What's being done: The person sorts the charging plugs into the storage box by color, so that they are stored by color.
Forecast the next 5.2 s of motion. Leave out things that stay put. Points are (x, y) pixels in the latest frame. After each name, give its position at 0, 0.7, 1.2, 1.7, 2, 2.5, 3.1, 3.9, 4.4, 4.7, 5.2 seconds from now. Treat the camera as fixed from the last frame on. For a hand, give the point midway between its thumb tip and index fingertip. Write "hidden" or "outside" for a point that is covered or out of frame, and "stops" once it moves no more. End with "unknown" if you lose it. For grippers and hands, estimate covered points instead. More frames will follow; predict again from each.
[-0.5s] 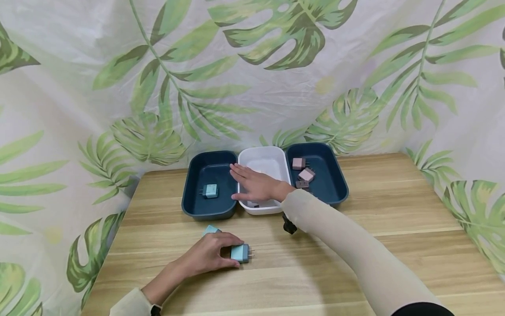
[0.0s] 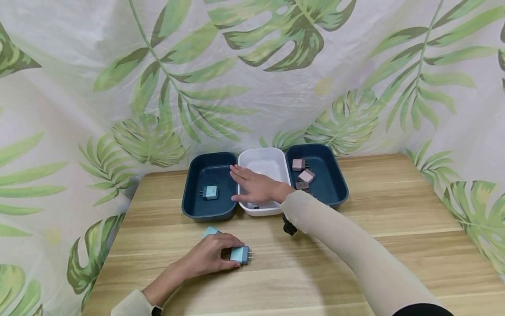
teal charging plug: (240, 255) (236, 253) (230, 247) (225, 239) (221, 234) (207, 218) (196, 197) (197, 179) (203, 176) (205, 175) (210, 175)
left hand: (234, 253) (231, 251) (225, 246) (220, 239) (216, 233) (203, 218) (191, 198) (192, 180) (197, 177) (199, 175) (204, 175)

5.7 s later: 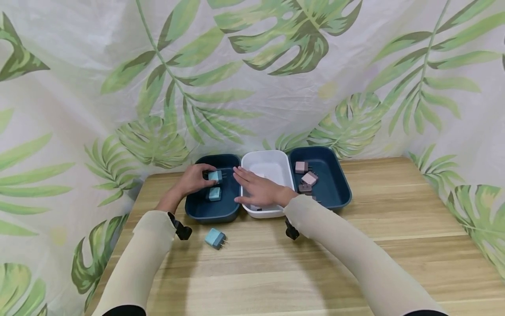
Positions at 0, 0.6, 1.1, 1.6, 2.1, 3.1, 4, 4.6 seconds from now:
left hand: (209, 176) (211, 177) (211, 176) (205, 176) (201, 180) (194, 196) (203, 224) (206, 238)

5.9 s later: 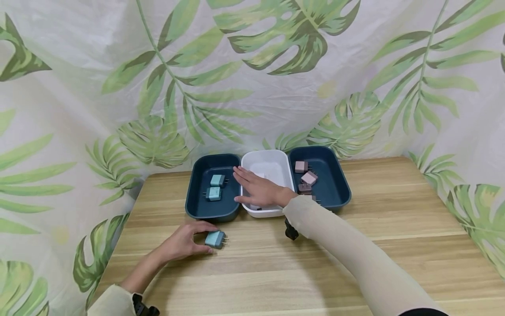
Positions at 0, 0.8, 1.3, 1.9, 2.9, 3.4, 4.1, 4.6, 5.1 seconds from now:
teal charging plug: (215, 239) (214, 240) (215, 240) (214, 234) (206, 203) (206, 198) (210, 196) (213, 199) (214, 200)
left hand: (210, 239) (210, 239) (210, 239) (209, 234) (201, 205) (200, 199) (203, 197) (206, 199) (208, 200)

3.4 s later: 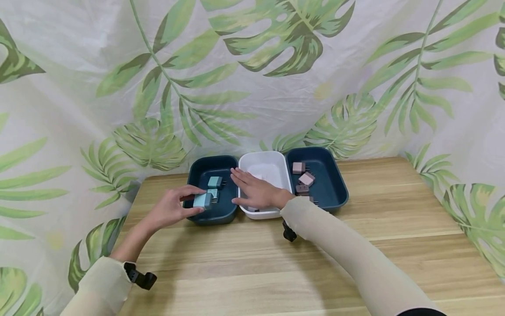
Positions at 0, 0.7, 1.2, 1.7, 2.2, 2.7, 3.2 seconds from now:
teal charging plug: (203, 200) (207, 198) (210, 201) (212, 202) (213, 203) stops

